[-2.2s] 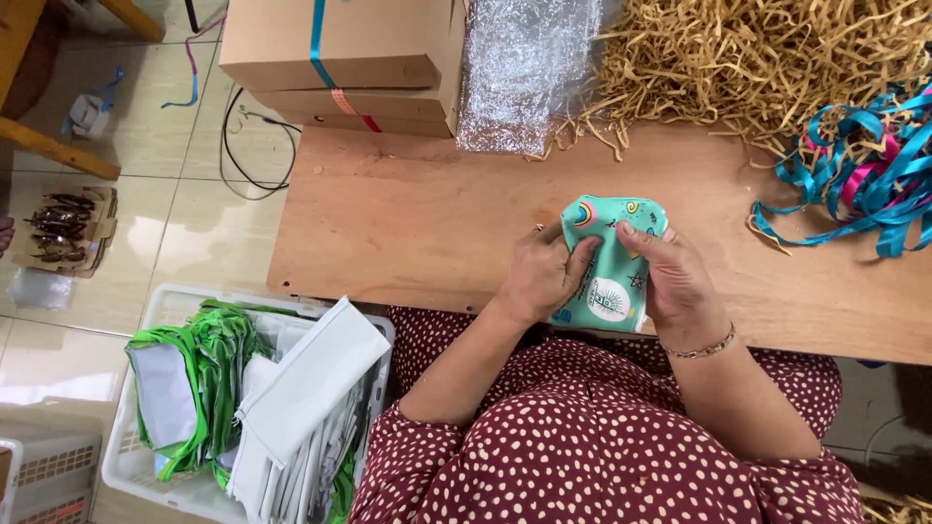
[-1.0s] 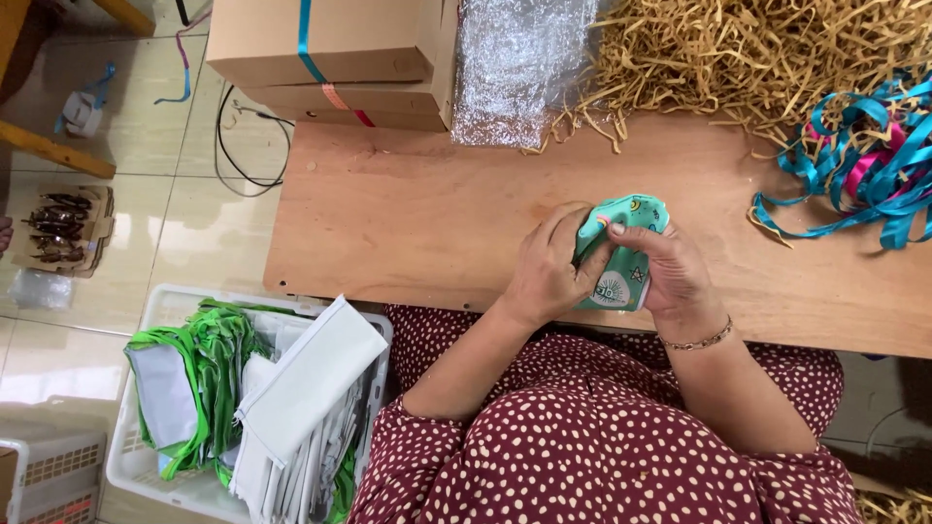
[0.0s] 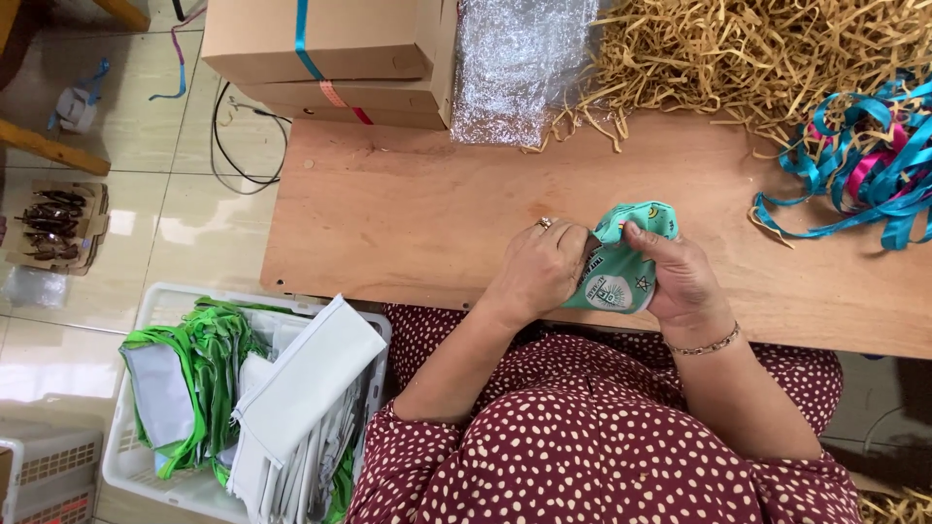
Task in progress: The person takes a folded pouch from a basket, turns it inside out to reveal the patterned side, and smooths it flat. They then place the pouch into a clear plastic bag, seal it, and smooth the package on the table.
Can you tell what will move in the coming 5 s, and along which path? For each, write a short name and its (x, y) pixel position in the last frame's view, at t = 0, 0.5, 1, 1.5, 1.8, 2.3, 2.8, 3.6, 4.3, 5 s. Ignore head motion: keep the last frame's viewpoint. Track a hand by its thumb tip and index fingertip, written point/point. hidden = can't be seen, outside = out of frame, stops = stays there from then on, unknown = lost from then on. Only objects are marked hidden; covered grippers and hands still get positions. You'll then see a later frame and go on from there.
teal patterned zipper pouch: (623, 258) (622, 266) (622, 270) (619, 254) (605, 221) (593, 229) (593, 228) (566, 224) (570, 218) (561, 215)
left hand: (588, 246)/(576, 247) (594, 246)/(584, 243) (598, 247)/(586, 249) (602, 225)/(600, 227) (563, 201)/(559, 196) (531, 223)/(507, 187) (582, 242)/(569, 194) (610, 239)/(589, 201) (619, 247)/(599, 202) (613, 275)/(602, 216)
right hand: (626, 232)/(622, 219) (618, 234)/(612, 223) (613, 254)/(602, 248) (591, 258)/(591, 247) (630, 213)/(638, 225) (626, 189)/(658, 148) (598, 249)/(624, 200) (610, 297)/(618, 268) (622, 273)/(630, 271) (614, 258)/(626, 256)

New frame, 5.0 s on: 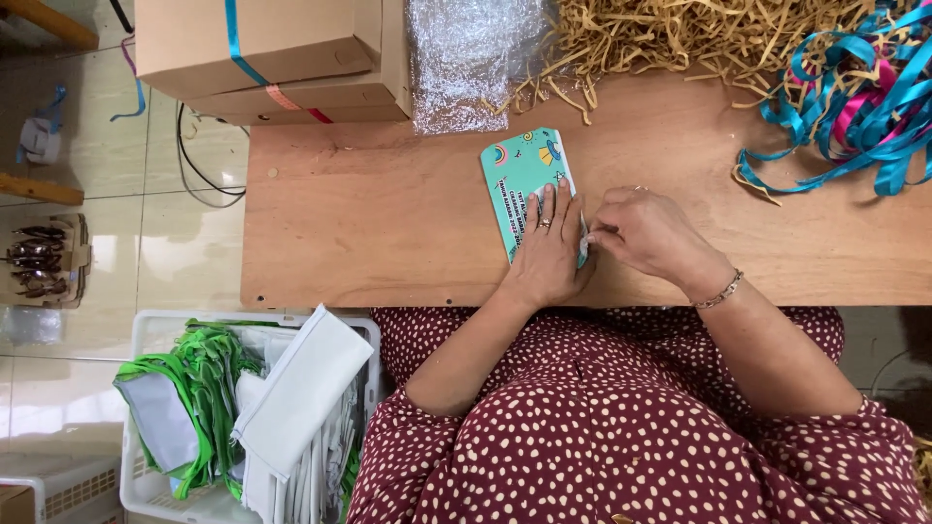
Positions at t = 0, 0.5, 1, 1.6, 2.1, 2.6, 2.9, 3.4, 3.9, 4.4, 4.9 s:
teal patterned zipper pouch: (534, 202) (535, 201) (554, 206) (552, 211) (555, 208) (552, 214) (572, 230) (557, 227) (536, 192) (527, 216) (557, 217)
left hand: (596, 257)/(578, 197) (590, 256)/(580, 191) (597, 270)/(600, 210) (546, 215)/(558, 190) (570, 224)/(553, 177) (583, 220)/(539, 182) (603, 206)/(560, 177) (618, 221)/(573, 195) (512, 178)/(509, 167) (515, 215)/(465, 196) (514, 217)/(491, 178)
right hand: (594, 241)/(606, 237) (594, 204)/(604, 203) (598, 126)/(609, 127) (618, 136)/(629, 117) (566, 271)/(576, 218) (586, 254)/(595, 245) (573, 253)/(582, 253) (591, 252)/(595, 253) (606, 228)/(609, 210) (575, 252)/(587, 223) (585, 242)/(573, 241)

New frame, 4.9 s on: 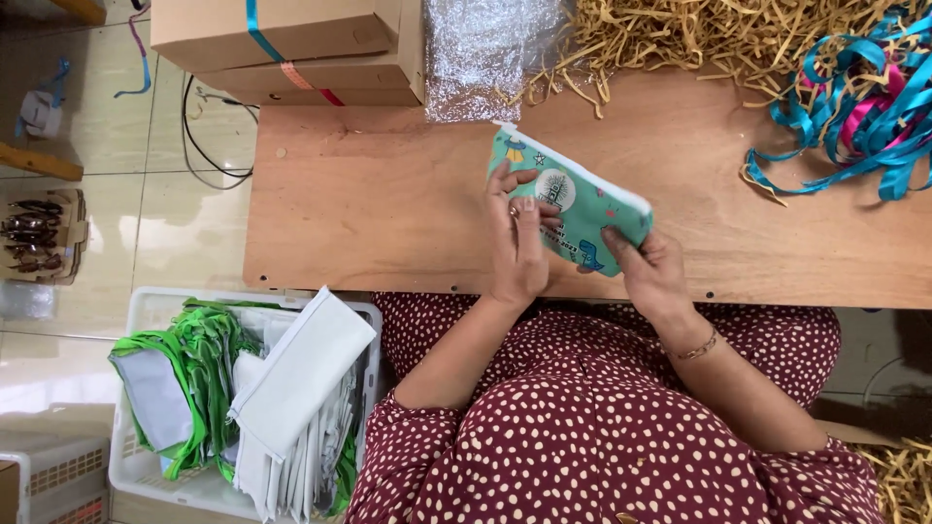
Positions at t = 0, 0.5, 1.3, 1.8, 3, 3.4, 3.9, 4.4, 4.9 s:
teal patterned zipper pouch: (568, 202) (556, 221) (562, 219) (563, 216) (618, 204) (650, 181) stops
clear plastic bag: hidden hidden hidden hidden hidden (484, 40) (504, 53) (485, 51) (586, 102)
left hand: (526, 200)/(504, 162) (593, 251)/(593, 205) (525, 162)/(497, 163) (516, 150)/(510, 162) (534, 150)/(515, 130) (463, 105)/(443, 100) (468, 99)/(461, 102) (464, 94)/(463, 98) (560, 177)/(558, 180)
right hand: (593, 230)/(582, 229) (593, 248)/(601, 216) (601, 247)/(612, 221) (601, 248)/(613, 223) (675, 229)/(689, 239) (622, 210)/(637, 201) (611, 225)/(622, 215) (619, 223)/(628, 216) (617, 185)/(608, 177)

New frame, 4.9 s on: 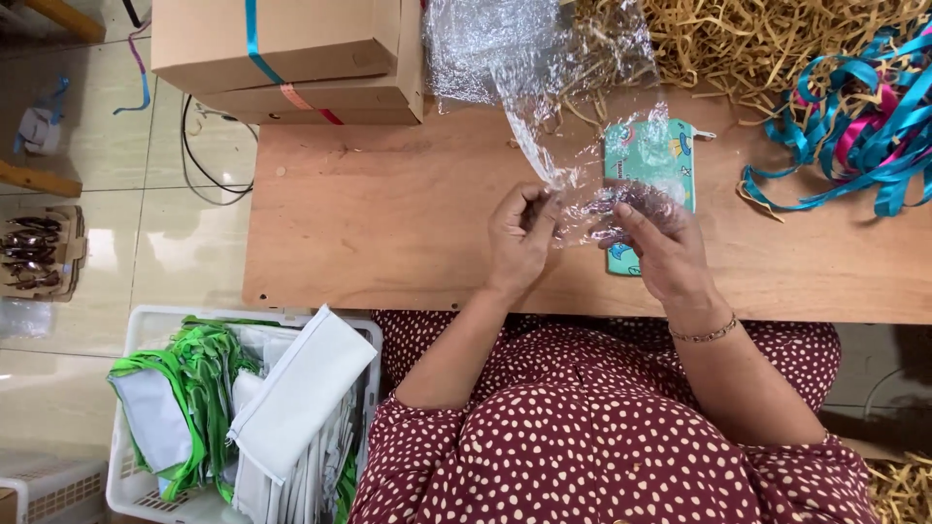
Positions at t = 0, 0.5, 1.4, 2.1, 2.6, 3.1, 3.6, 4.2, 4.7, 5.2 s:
clear plastic bag: (585, 124) (578, 236) (585, 245) (594, 231) (597, 212) (599, 205) (607, 213) (589, 196) (597, 222) (594, 206)
left hand: (561, 197)/(559, 200) (517, 209)/(511, 179) (545, 211)/(513, 208) (495, 187)/(508, 192) (496, 189)/(500, 200) (501, 185)/(502, 189) (500, 191)/(506, 188) (489, 189)/(489, 181) (509, 200)/(513, 192) (484, 190)/(488, 182)
right hand: (617, 204)/(608, 196) (647, 259)/(640, 258) (658, 237)/(656, 241) (690, 215)/(682, 215) (724, 190)/(700, 180) (687, 193)/(699, 176) (735, 176)/(697, 185) (690, 194)/(686, 191) (671, 195)/(676, 191) (739, 176)/(720, 159)

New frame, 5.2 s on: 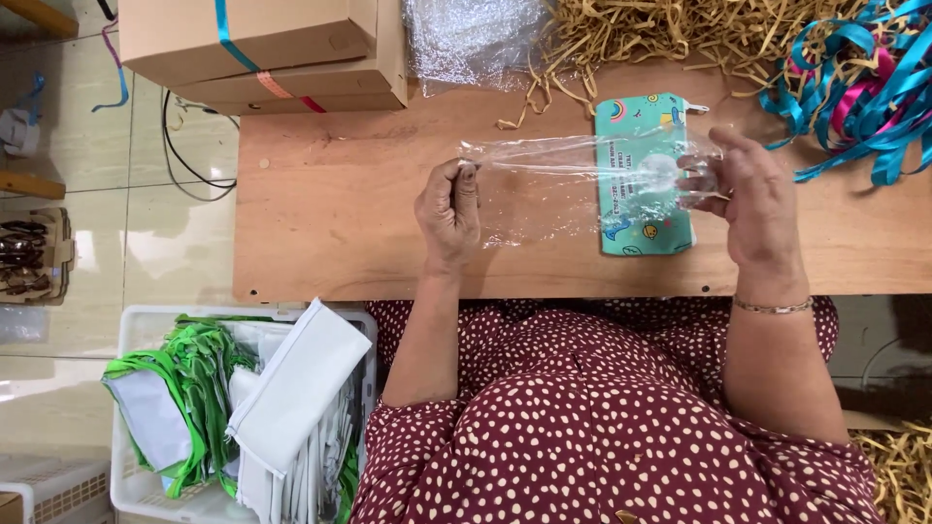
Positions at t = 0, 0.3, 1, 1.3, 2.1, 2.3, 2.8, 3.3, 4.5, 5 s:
teal patterned zipper pouch: (644, 175) (644, 175) (644, 175) (644, 175) (644, 175) (644, 175) (644, 175) (644, 173) (677, 188) (611, 222)
clear plastic bag: (585, 186) (585, 181) (553, 198) (540, 203) (577, 151) (603, 100) (485, 171) (497, 180) (472, 152) (459, 141)
left hand: (472, 175)/(476, 166) (460, 171)/(469, 167) (457, 169)/(433, 158) (523, 188)/(474, 150) (562, 205)/(529, 165) (512, 170)/(532, 165) (460, 197)/(393, 165) (603, 269)/(557, 200) (533, 213)/(532, 216) (503, 186)/(510, 173)
right hand: (733, 149)/(714, 133) (695, 170)/(690, 161) (714, 164)/(703, 147) (599, 218)/(623, 170) (663, 167)/(669, 172) (670, 164)/(679, 159) (518, 253)/(516, 253) (655, 177)/(717, 128) (710, 177)/(726, 158) (649, 201)/(656, 181)

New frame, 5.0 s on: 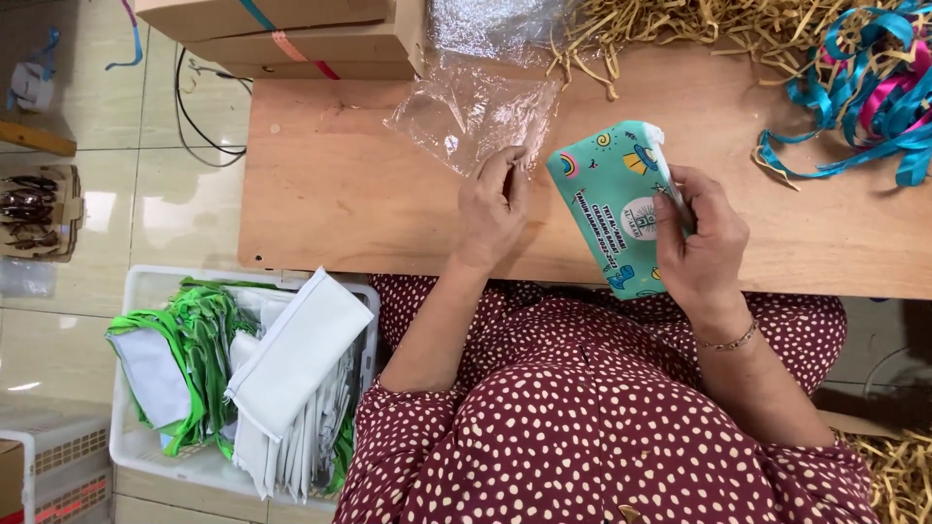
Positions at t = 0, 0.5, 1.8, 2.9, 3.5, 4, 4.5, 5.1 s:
teal patterned zipper pouch: (623, 208) (600, 232) (623, 238) (581, 224) (591, 200) (556, 165) (547, 159) (553, 143)
clear plastic bag: (475, 116) (472, 140) (562, 82) (561, 92) (560, 95) (559, 85) (558, 87) (534, 100)
left hand: (515, 166)/(524, 152) (557, 195)/(570, 164) (604, 215)/(615, 194) (523, 176)/(529, 146) (547, 184)/(555, 204) (525, 162)/(537, 141) (521, 178)/(530, 174) (552, 195)/(526, 219)
right hand: (664, 189)/(673, 169) (612, 207)/(614, 182) (646, 201)/(639, 185) (624, 197)/(636, 169) (632, 164)/(646, 146) (680, 161)/(661, 88) (577, 164)/(576, 151) (590, 163)/(603, 181)

